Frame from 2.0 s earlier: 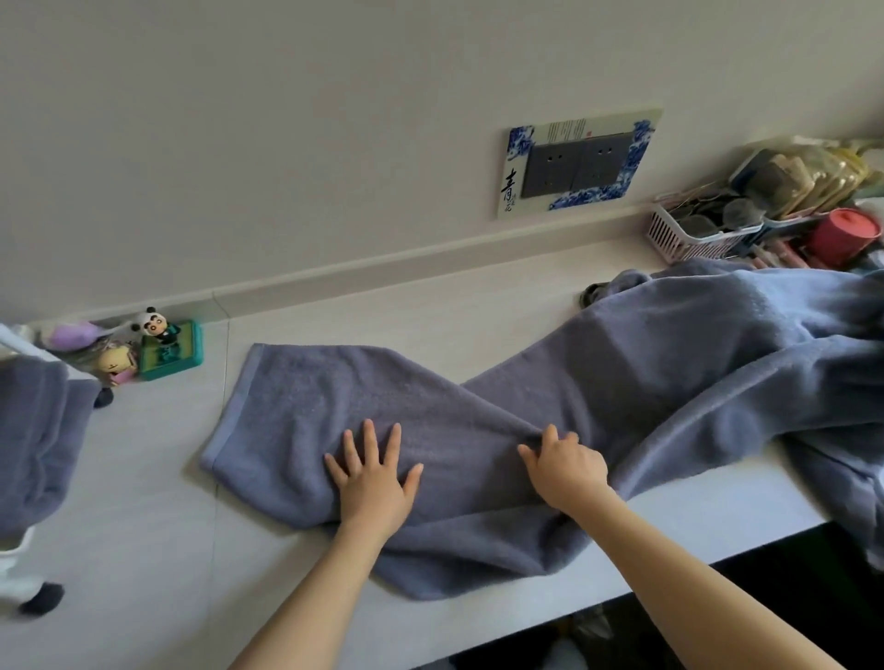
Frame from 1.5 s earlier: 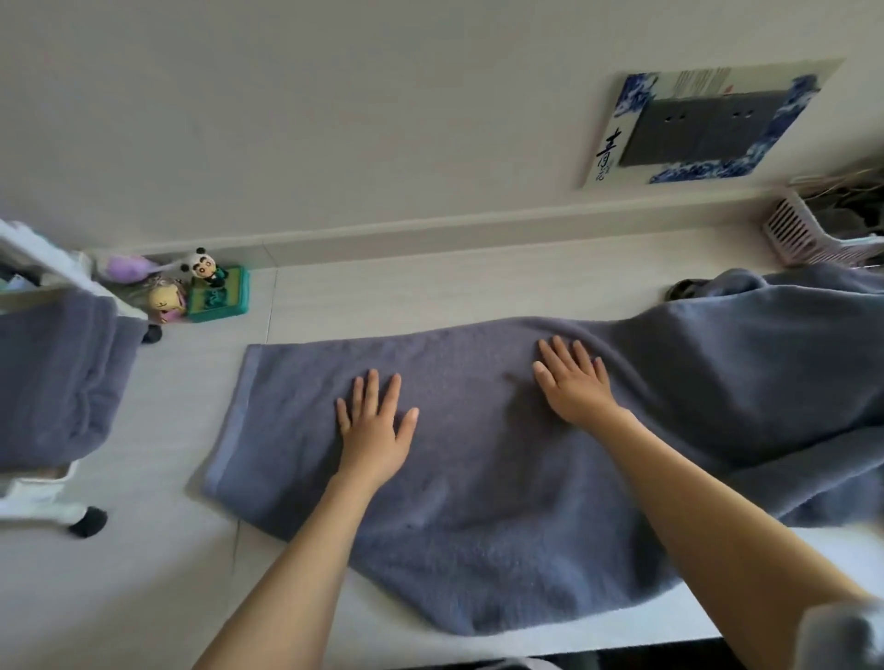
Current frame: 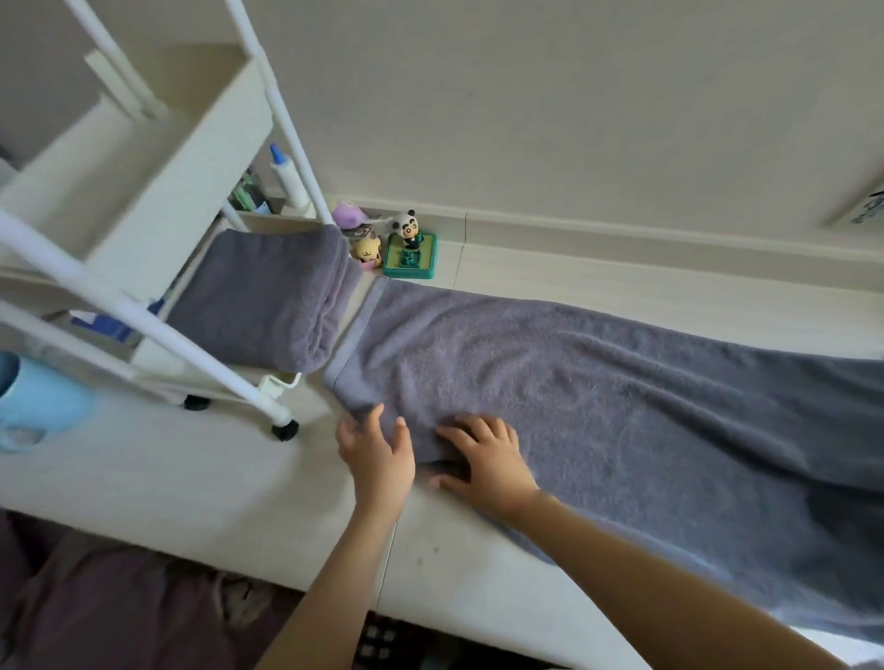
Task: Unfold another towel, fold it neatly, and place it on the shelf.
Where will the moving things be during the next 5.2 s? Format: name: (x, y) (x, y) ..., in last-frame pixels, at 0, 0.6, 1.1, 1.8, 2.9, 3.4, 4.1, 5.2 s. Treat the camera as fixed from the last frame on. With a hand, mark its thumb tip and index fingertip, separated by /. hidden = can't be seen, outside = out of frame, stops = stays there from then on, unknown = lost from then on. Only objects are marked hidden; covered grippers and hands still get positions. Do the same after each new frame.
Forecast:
gray-purple towel: (635, 449) (692, 444) (704, 444) (633, 457) (687, 484) (726, 493) (720, 463) (724, 466)
left hand: (398, 419)/(384, 410) (431, 383)/(424, 373) (433, 359)/(416, 364) (323, 491)/(301, 467) (529, 493)/(512, 444) (603, 479)/(581, 430) (609, 413)/(592, 374) (626, 381)/(601, 341)
right hand: (433, 477)/(442, 442) (555, 370)/(551, 374) (554, 397)/(544, 398) (500, 468)/(510, 441) (647, 533)/(665, 485) (697, 531)/(699, 499) (645, 438)/(635, 405) (718, 401)/(707, 384)

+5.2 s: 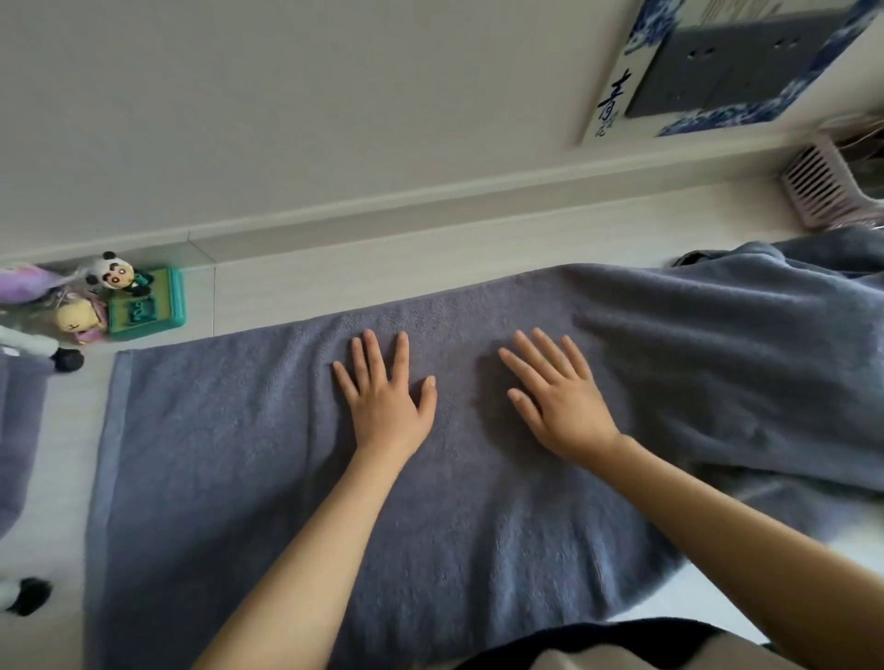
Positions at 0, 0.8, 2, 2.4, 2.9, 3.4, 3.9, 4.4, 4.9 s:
gray-purple towel: (525, 449) (576, 445) outside outside (681, 526) (419, 534) (379, 510) (376, 506) (386, 493)
left hand: (428, 379)/(399, 337) (739, 458)/(701, 407) outside outside outside outside/(40, 451) (62, 637)/(127, 634) (88, 625)/(96, 630) (140, 631)/(111, 616)
right hand: (510, 380)/(508, 353) outside outside outside outside outside outside outside/(243, 578) (302, 625)/(342, 566)

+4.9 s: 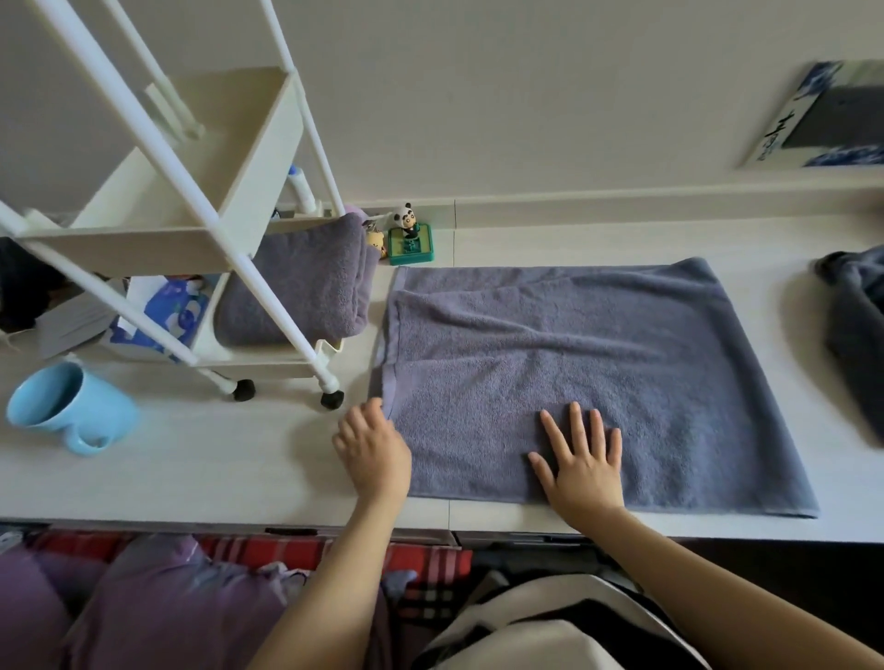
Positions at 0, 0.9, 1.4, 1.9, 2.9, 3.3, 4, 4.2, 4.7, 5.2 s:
gray-purple towel: (580, 384) (575, 379) (609, 373) (612, 360) (647, 395) (638, 398) (554, 368) (568, 366) (624, 373) (618, 374)
left hand: (398, 440)/(387, 419) (522, 429)/(501, 403) (603, 411)/(586, 408) (552, 386)/(532, 351) (508, 388)/(497, 384) (464, 398)/(454, 389) (403, 434)/(395, 424) (425, 425)/(414, 414) (484, 428)/(472, 411) (489, 432)/(478, 443)
right hand: (530, 446)/(543, 431) (662, 430)/(660, 409) (719, 392)/(698, 357) (646, 402)/(643, 358) (628, 465)/(639, 479) (621, 464)/(633, 477) (554, 409)/(565, 369) (582, 409)/(587, 368) (663, 453)/(687, 420) (724, 468)/(798, 500)

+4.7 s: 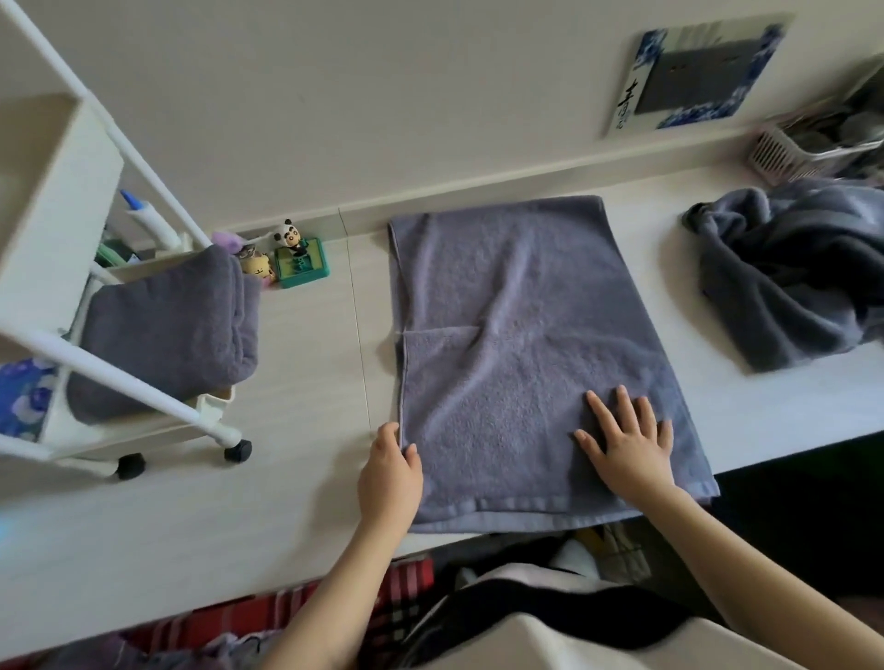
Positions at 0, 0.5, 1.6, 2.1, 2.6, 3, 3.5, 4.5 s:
gray-purple towel: (532, 359) (527, 362) (533, 363) (531, 364) (524, 314) (510, 367) (505, 359) (496, 358)
left hand: (409, 445)/(394, 429) (412, 449)/(403, 463) (410, 467)/(399, 489) (433, 482)/(401, 486) (381, 329)/(380, 339) (390, 406)/(359, 366) (351, 381)/(378, 383) (370, 407)/(363, 406)
right hand: (580, 428)/(597, 391) (634, 430)/(699, 444) (694, 447)/(707, 463) (674, 457)/(695, 460) (728, 328)/(711, 341) (710, 417)/(693, 427) (680, 332)/(642, 353) (623, 352)/(629, 366)

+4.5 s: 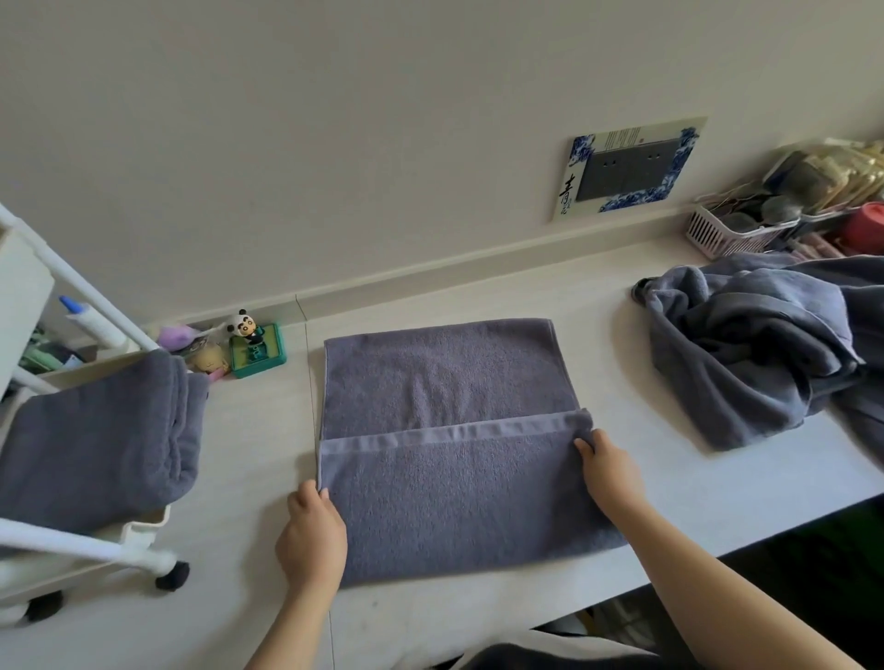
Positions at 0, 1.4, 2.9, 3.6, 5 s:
gray-purple towel: (456, 449) (455, 447) (448, 468) (457, 472) (459, 469)
left hand: (324, 511)/(316, 510) (453, 597)/(454, 548) (413, 402)/(395, 406) (402, 417)/(387, 422) (348, 468)/(313, 451)
right hand: (582, 438)/(590, 451) (492, 580)/(492, 541) (476, 400)/(490, 391) (498, 402)/(521, 404) (474, 436)/(481, 401)

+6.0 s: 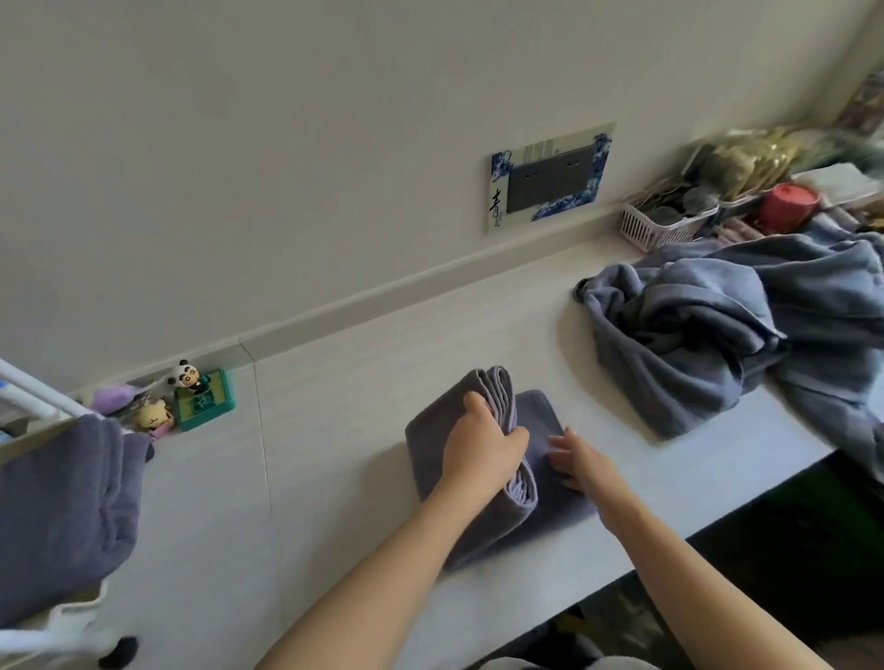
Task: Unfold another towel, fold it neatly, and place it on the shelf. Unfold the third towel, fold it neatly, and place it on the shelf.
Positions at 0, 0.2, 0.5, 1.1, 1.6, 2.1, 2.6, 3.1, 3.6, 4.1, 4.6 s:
gray-purple towel: (490, 470) (505, 458) (514, 455) (518, 462) (511, 472) (386, 470) (98, 454) (2, 489) outside outside outside
left hand: (512, 423)/(486, 415) (548, 422)/(527, 414) (553, 428)/(544, 422) (500, 461)/(471, 430) (465, 480)/(442, 484) (339, 479)/(346, 480) (54, 494)/(72, 504) outside outside (127, 464)/(47, 467) (468, 329)/(478, 313)
right hand: (564, 426)/(543, 440) (581, 411)/(550, 433) (565, 410)/(550, 443) (559, 455)/(554, 415) (532, 453)/(557, 450) (417, 442)/(424, 433) (146, 388)/(142, 389) (23, 434)/(67, 398) (45, 439)/(84, 395) (156, 399)/(169, 377) (507, 309)/(502, 298)

